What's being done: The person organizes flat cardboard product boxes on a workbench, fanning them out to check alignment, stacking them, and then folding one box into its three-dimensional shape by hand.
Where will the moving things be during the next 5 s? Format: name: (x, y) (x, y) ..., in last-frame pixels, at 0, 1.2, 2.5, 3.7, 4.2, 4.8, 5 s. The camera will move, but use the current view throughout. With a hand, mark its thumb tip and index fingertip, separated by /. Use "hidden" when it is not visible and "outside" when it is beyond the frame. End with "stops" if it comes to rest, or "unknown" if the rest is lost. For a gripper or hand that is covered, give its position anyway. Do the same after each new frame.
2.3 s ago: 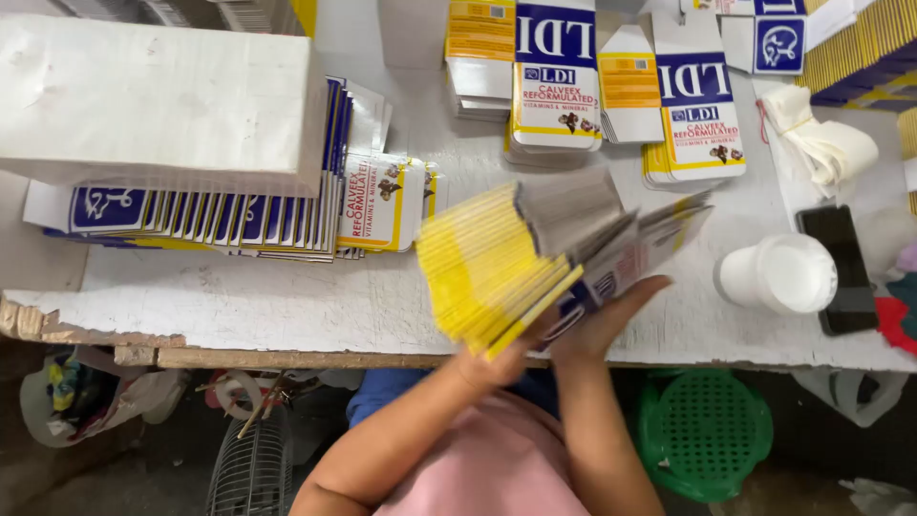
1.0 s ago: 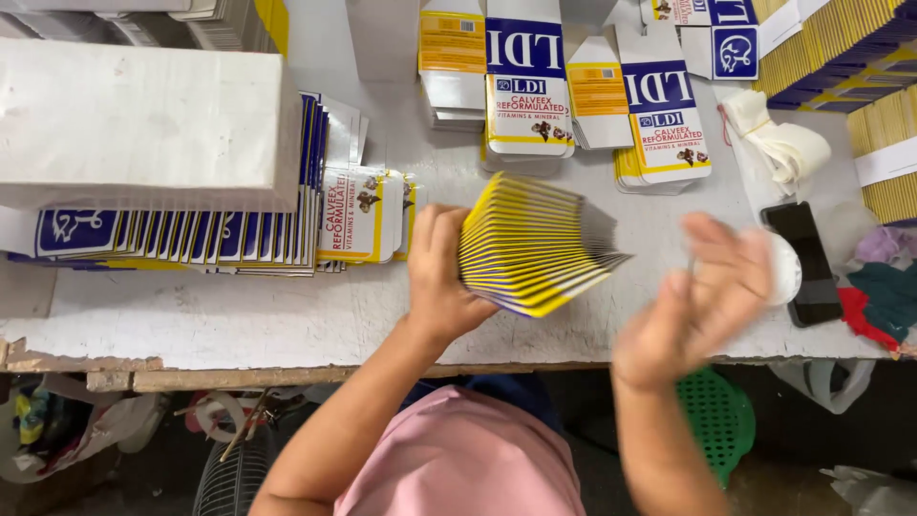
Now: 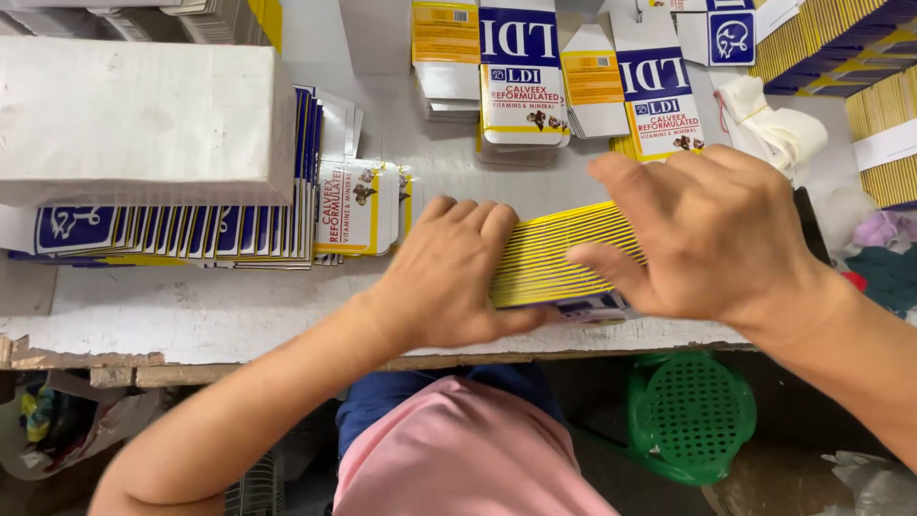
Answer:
stack of flat blue and yellow cartons: (573, 258) (596, 244) (594, 244) (547, 252) (492, 271) (508, 291) (513, 303)
left hand: (543, 320)/(503, 236) (474, 272)/(466, 205) (428, 228)/(468, 216) (530, 303)/(453, 216) (498, 278)/(481, 232) (526, 316)/(472, 220) (525, 326)/(470, 226)
right hand: (566, 258)/(598, 169) (633, 225)/(640, 208) (654, 319)/(662, 305) (619, 250)/(629, 240) (549, 209)/(569, 156) (545, 291)/(582, 234) (558, 303)/(601, 244)

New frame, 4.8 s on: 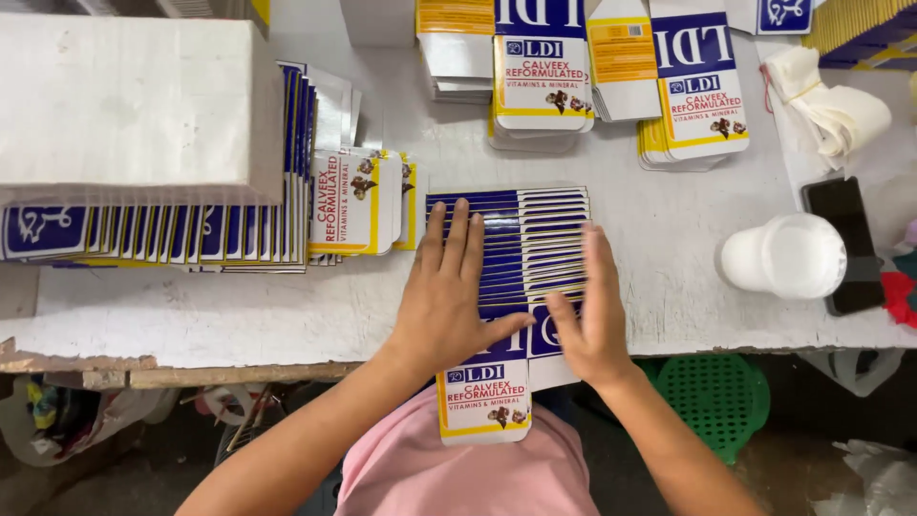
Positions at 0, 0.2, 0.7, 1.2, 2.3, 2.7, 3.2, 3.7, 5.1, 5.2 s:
stack of flat blue and yellow cartons: (509, 294) (515, 305) (526, 307) (567, 274) (539, 203) (458, 208) (34, 307) (30, 330) (426, 303) (429, 298)
left hand: (528, 320)/(471, 215) (527, 332)/(468, 223) (493, 326)/(477, 245) (528, 342)/(498, 254) (476, 366)/(309, 247) (389, 301)/(397, 270) outside outside (340, 305)/(416, 289) (283, 310)/(422, 287)
right hand: (550, 293)/(592, 233) (563, 306)/(613, 239) (572, 310)/(621, 236) (607, 357)/(643, 260) (677, 196)/(773, 103) (594, 219)/(630, 144) (90, 179)/outside (40, 2)/outside (557, 284)/(474, 202) (553, 286)/(474, 199)

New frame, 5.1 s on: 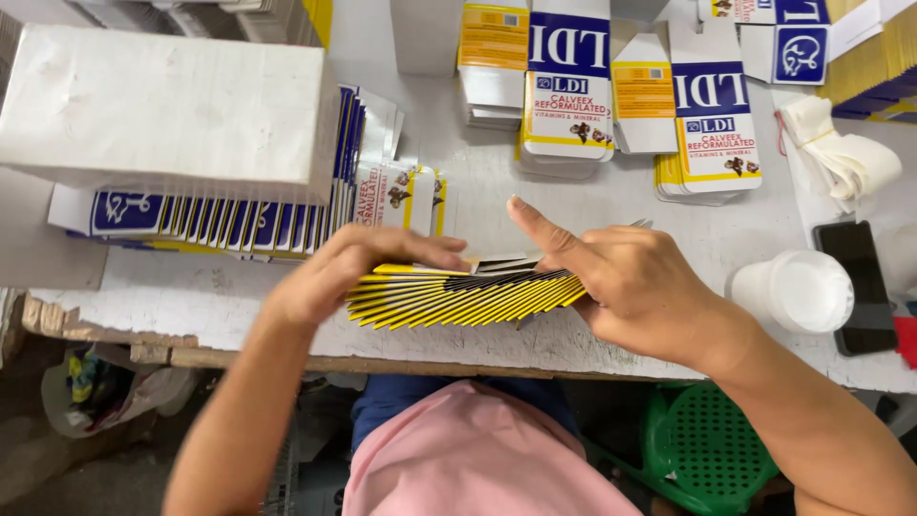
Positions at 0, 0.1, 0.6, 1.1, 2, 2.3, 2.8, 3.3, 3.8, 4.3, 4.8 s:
stack of flat blue and yellow cartons: (466, 291) (469, 287) (508, 276) (549, 235) (563, 273) (586, 229) (532, 290) (549, 302) (558, 304) (555, 299) (545, 307)
left hand: (392, 282)/(456, 279) (344, 281)/(461, 278) (451, 270)/(465, 234) (571, 303)/(471, 157) (562, 334)/(507, 227) (584, 274)/(539, 198) (555, 300)/(550, 233) (569, 321)/(538, 215) (569, 321)/(541, 215) (527, 306)/(495, 215) (493, 352)/(485, 280)
right hand: (587, 286)/(518, 200) (583, 288)/(518, 197) (592, 287)/(537, 188) (606, 290)/(560, 193) (653, 276)/(670, 241) (665, 274)/(665, 246) (597, 220)/(619, 174) (603, 295)/(663, 249) (623, 312)/(679, 253) (606, 314)/(659, 254) (605, 345)/(682, 255)

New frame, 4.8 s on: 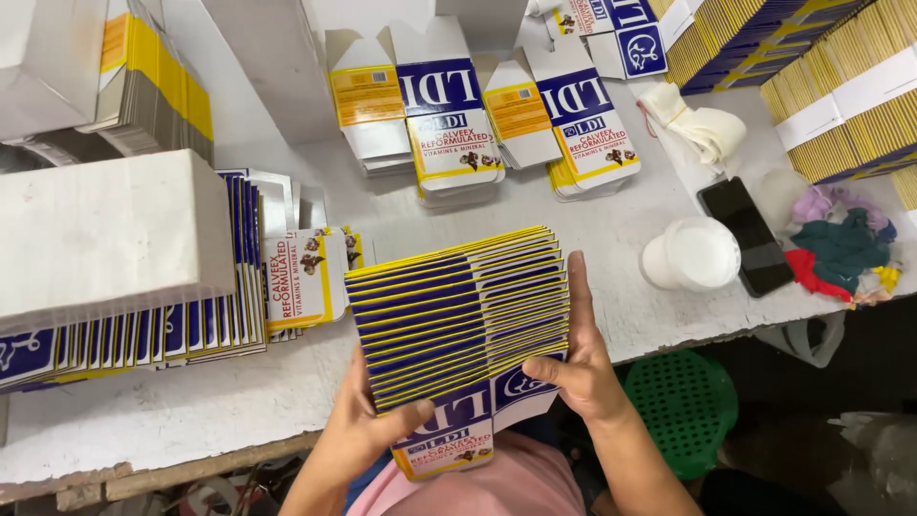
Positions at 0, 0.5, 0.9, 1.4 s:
stack of flat blue and yellow cartons: (461, 341) (408, 344) outside outside
left hand: (420, 402)/(403, 330) (377, 406)/(341, 348) outside outside
right hand: (523, 364)/(572, 257) (486, 365)/(521, 227) (143, 300)/(77, 135) (187, 268)/(141, 160)

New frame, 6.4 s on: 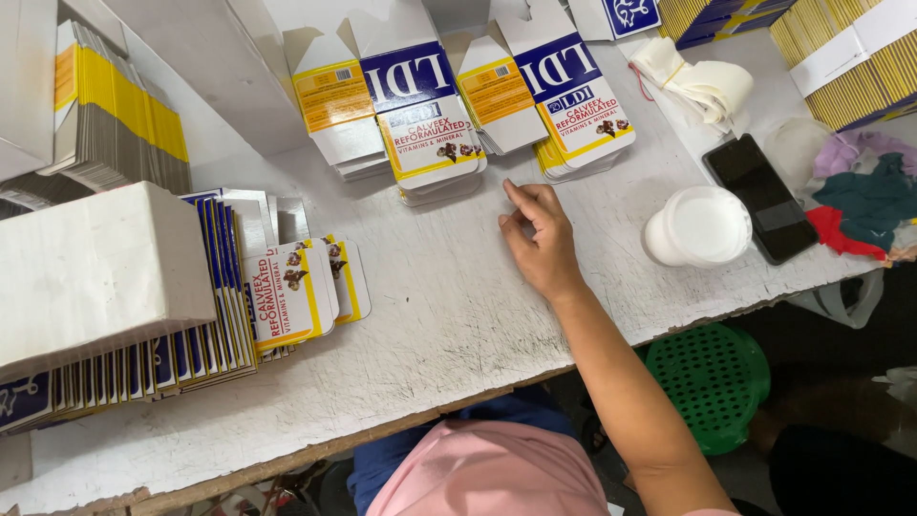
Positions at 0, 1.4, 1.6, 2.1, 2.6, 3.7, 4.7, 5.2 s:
stack of flat blue and yellow cartons: hidden (488, 329) (488, 328) (486, 328) (486, 325) hidden (24, 393) (74, 397)
white rectangular block: (83, 280) (83, 280) (83, 280) (83, 280) (83, 280) (83, 280) (148, 211) (11, 276)
right hand: (502, 220)/(503, 180) (548, 202)/(531, 177) (548, 201)/(532, 175) (547, 199)/(530, 174) (554, 193)/(531, 173) (180, 254)/(130, 184) (86, 305)/(30, 135) (8, 354)/outside

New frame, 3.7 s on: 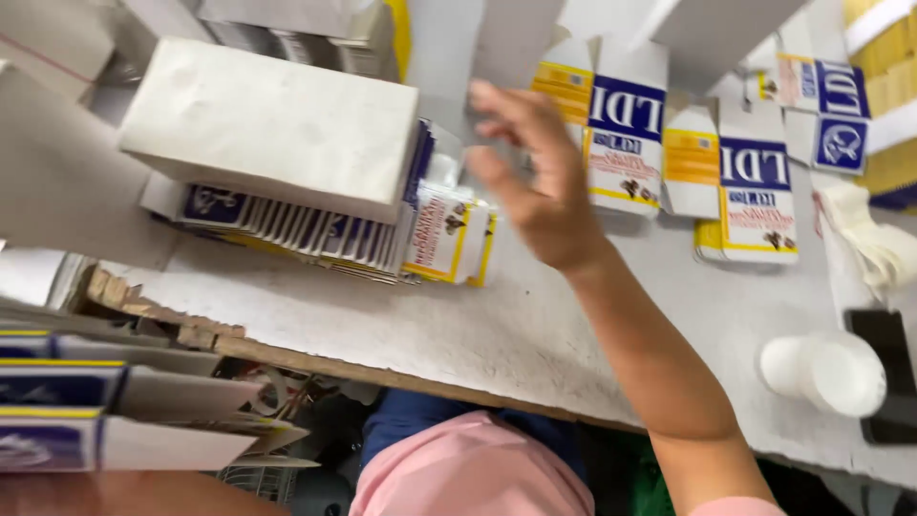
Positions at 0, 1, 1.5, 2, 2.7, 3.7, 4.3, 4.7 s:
stack of flat blue and yellow cartons: hidden (252, 204) (263, 226) (285, 228) (290, 223) (305, 197) stops
white rectangular block: (269, 126) (376, 114) (277, 113) (262, 123) (236, 110) (303, 113) stops
right hand: (477, 161)/(482, 93) (390, 164)/(424, 26) (317, 170)/(277, 5) (285, 181)/(230, 16) (280, 178)/(212, 16) (656, 312)/(678, 286) (666, 291)/(685, 266) (694, 215)/(802, 165)

